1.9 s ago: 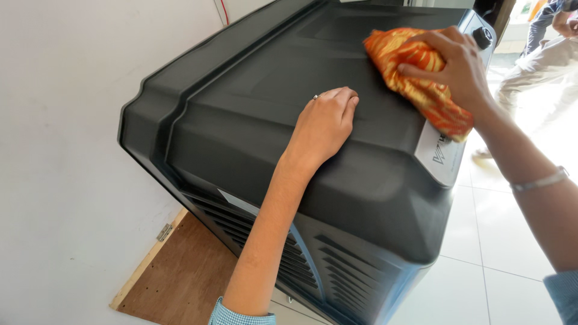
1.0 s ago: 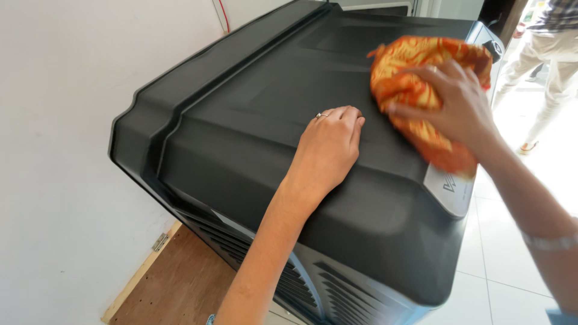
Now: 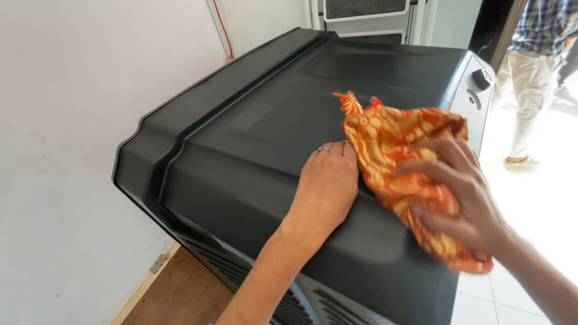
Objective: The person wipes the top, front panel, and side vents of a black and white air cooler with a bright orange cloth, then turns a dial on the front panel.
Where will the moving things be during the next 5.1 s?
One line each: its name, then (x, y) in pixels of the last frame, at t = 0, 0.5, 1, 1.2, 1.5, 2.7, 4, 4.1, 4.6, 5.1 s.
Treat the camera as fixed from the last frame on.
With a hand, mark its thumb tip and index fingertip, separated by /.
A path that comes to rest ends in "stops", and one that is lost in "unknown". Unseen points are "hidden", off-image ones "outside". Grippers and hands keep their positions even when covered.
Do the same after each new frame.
orange patterned cloth: (415, 172) (427, 101) (413, 173) (405, 182) (397, 139) (403, 179) (408, 122) (406, 145) (452, 63) (441, 155)
left hand: (352, 162)/(351, 157) (352, 154)/(354, 150) (348, 162)/(352, 154) (343, 169)/(348, 154) (347, 167)/(347, 162) (348, 165)/(328, 112) (344, 161)/(344, 149) (345, 163)/(345, 151) (352, 155)/(350, 149) (352, 114)/(336, 103)
right hand: (416, 213)/(405, 173) (409, 107)/(418, 83) (407, 198)/(407, 163) (394, 215)/(393, 178) (389, 154)/(385, 126) (396, 201)/(397, 157) (387, 131)/(393, 94) (392, 158)/(392, 116) (433, 64)/(437, 41) (452, 184)/(419, 148)

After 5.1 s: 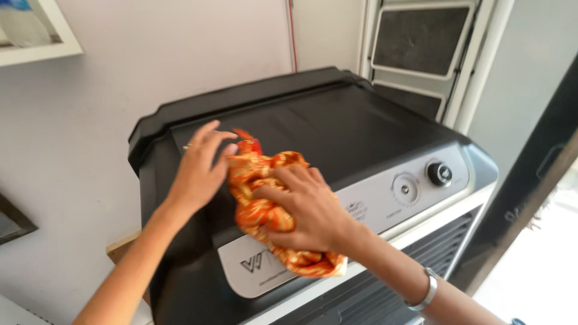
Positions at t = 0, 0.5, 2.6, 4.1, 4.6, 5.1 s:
orange patterned cloth: (275, 206) (451, 141) (445, 207) (413, 161) (241, 229) (380, 171)
left hand: (231, 146)/(230, 134) (367, 166)/(351, 146) unknown
right hand: (268, 231)/(257, 191) (443, 132)/(460, 118) (448, 201)/(465, 193) (393, 155)/(414, 134) (226, 274)/(231, 237) (363, 156)/(395, 147)

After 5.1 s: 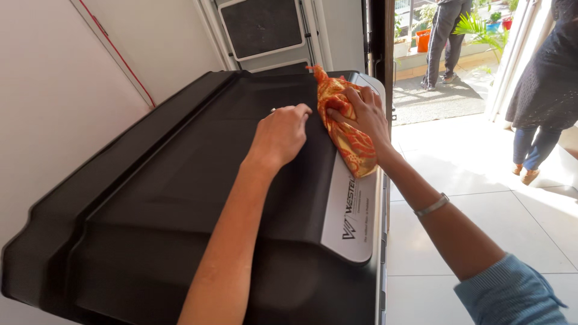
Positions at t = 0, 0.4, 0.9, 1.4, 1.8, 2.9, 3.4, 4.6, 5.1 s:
orange patterned cloth: (347, 122) (318, 212) (311, 166) (310, 141) (294, 218) (308, 107) (346, 181) (400, 212) (379, 234)
left hand: (303, 116)/(306, 114) (300, 111)/(301, 108) (288, 106)/(288, 108) (290, 113)/(287, 113) (305, 110)/(303, 110) (313, 116)/(309, 106) (319, 116)/(315, 106) (391, 188)/(397, 174) (423, 196)/(471, 162)
right hand: (329, 118)/(344, 100) (297, 230)/(304, 199) (288, 149)/(287, 125) (296, 138)/(297, 117) (285, 218)/(267, 190) (306, 107)/(289, 92) (342, 204)/(345, 177) (381, 205)/(393, 186) (396, 218)/(380, 208)

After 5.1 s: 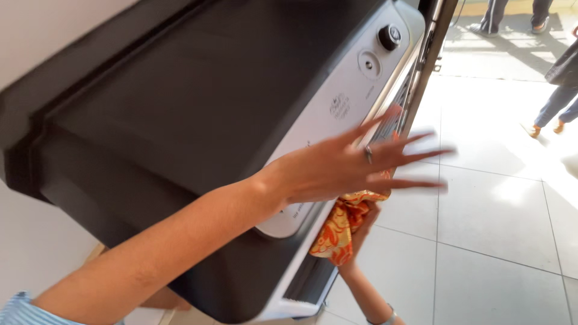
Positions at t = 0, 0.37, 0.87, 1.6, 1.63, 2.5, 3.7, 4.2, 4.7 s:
orange patterned cloth: (348, 217) (394, 130) (359, 201) (392, 159) (390, 171) (386, 163) (396, 144) (361, 245) outside
left hand: (378, 200)/(434, 183) (353, 183)/(367, 165) (345, 168)/(339, 163) (343, 163)/(343, 156) (342, 163)/(343, 156) (337, 158)/(338, 154) (340, 152)/(340, 154) (355, 180)/(351, 182) (394, 216)/(372, 212)
right hand: (369, 207)/(361, 191) (392, 131)/(410, 125) (358, 205)/(364, 188) (375, 185)/(390, 157) (367, 200)/(383, 169) (384, 165)/(393, 141) (389, 151)/(396, 132) (359, 260)/(371, 228) outside/(336, 303)

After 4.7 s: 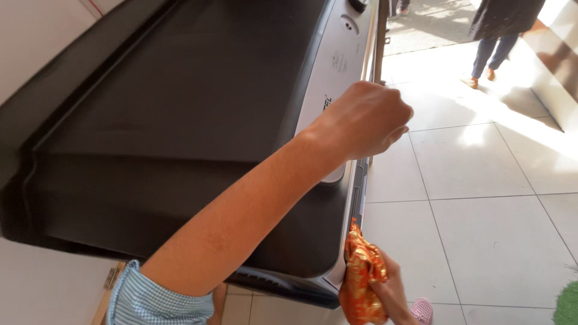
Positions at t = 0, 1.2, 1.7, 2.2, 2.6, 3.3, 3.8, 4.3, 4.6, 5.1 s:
orange patterned cloth: (363, 275) (355, 231) (363, 160) (363, 168) (376, 93) (366, 77) (358, 145) (366, 118) (360, 188) (362, 147)
left hand: (401, 128)/(380, 133) (411, 158)/(417, 90) (393, 150)/(382, 134) (392, 137)/(397, 95) (396, 113)/(420, 68) (357, 101)/(360, 84) (362, 104)/(366, 88) (363, 101)/(361, 90) (364, 118)/(365, 103) (364, 135)/(354, 132)
right hand: (363, 269)/(359, 244) (362, 207)/(350, 199) (358, 161)/(364, 143) (371, 162)/(372, 139) (365, 106)/(377, 86) (361, 77)/(372, 65) (356, 163)/(371, 145) (360, 131)/(370, 121) (352, 208)/(357, 184) (353, 150)/(361, 121)

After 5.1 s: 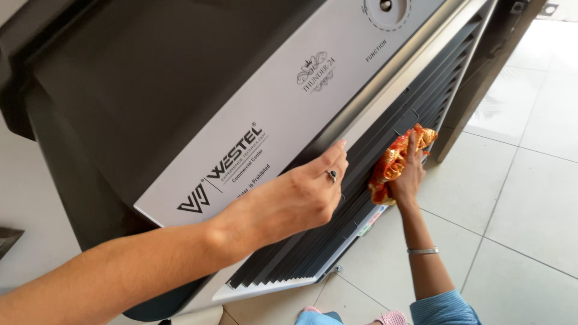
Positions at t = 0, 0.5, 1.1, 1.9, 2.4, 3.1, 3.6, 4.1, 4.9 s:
orange patterned cloth: (397, 164) (388, 204) (369, 125) outside (175, 141) (145, 28) outside outside outside
left hand: (314, 186)/(307, 174) (341, 170)/(378, 151) (330, 121)/(324, 107) (238, 72)/(183, 1) (194, 94)/outside (165, 41)/outside (196, 0)/outside outside (169, 3)/outside
right hand: (386, 162)/(416, 131) (393, 197)/(414, 174) unknown

